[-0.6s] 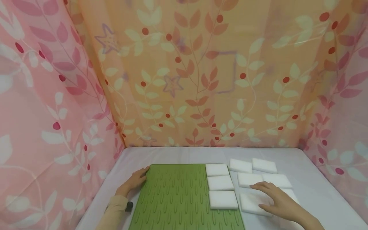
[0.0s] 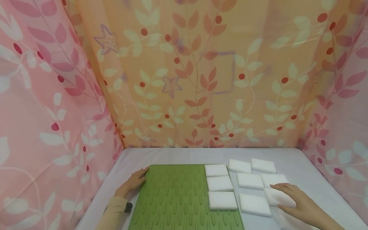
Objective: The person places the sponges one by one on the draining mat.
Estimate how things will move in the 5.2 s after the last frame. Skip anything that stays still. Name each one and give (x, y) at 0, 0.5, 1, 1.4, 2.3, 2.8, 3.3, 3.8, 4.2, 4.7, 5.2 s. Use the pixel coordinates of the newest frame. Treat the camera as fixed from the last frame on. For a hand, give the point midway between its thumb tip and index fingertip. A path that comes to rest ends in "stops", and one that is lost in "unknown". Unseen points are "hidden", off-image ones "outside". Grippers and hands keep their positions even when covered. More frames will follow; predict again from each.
white rectangular sponge: (293, 221) (293, 221) (293, 221) (293, 221) (294, 221) (291, 218) (287, 214) (270, 206) (256, 204) (244, 202) (235, 204)
right hand: (275, 198) (288, 203) (297, 210) (299, 218) (298, 224) unknown

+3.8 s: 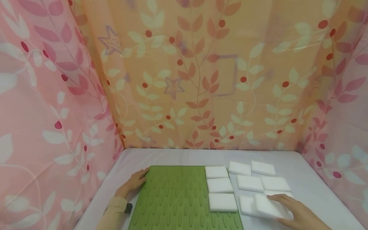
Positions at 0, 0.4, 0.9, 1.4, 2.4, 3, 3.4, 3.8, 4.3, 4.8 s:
white rectangular sponge: (271, 207) (258, 204) (247, 203) (238, 205) (227, 215) (226, 219) stops
right hand: (272, 210) (259, 209) (247, 207) (239, 208) (228, 218) (227, 220) (227, 222) (226, 223) (228, 222) (240, 216)

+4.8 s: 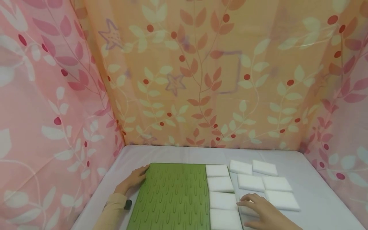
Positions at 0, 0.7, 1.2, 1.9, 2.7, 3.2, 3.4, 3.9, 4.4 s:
white rectangular sponge: (283, 200) (283, 200) (283, 200) (283, 200) (283, 200) (281, 197) (282, 197) (284, 192) (275, 185)
right hand: (241, 216) (260, 211) (274, 209) (283, 210) (283, 205) (284, 202) (285, 202) (286, 197) (277, 190)

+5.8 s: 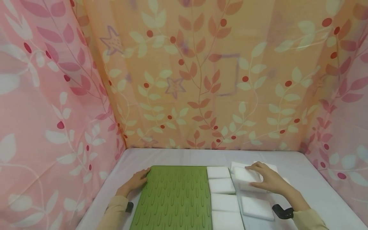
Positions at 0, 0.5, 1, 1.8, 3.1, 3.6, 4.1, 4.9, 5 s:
white rectangular sponge: (248, 176) (236, 170) (227, 169) (212, 168) (194, 169) stops
right hand: (248, 178) (237, 173) (227, 172) (212, 170) (194, 171) (192, 172) (193, 173) (195, 171) (196, 170)

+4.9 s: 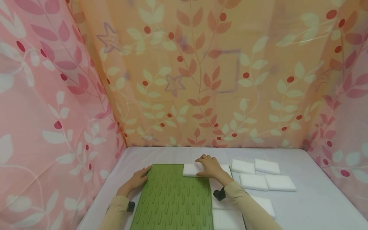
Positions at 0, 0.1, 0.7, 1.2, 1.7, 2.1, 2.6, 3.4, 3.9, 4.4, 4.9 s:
right hand: (195, 169) (196, 168) (206, 161) (218, 158) (233, 156) (242, 155) (252, 156) (264, 165) (268, 168) (267, 165) (268, 162)

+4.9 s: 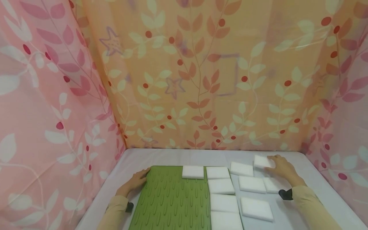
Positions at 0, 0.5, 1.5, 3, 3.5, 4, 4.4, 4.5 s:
white rectangular sponge: (265, 162) (264, 158) (252, 156) (225, 159) (216, 164) (208, 168) (203, 172) (202, 173)
right hand: (266, 164) (264, 160) (253, 157) (228, 162) (218, 167) (210, 171) (204, 174) (203, 175)

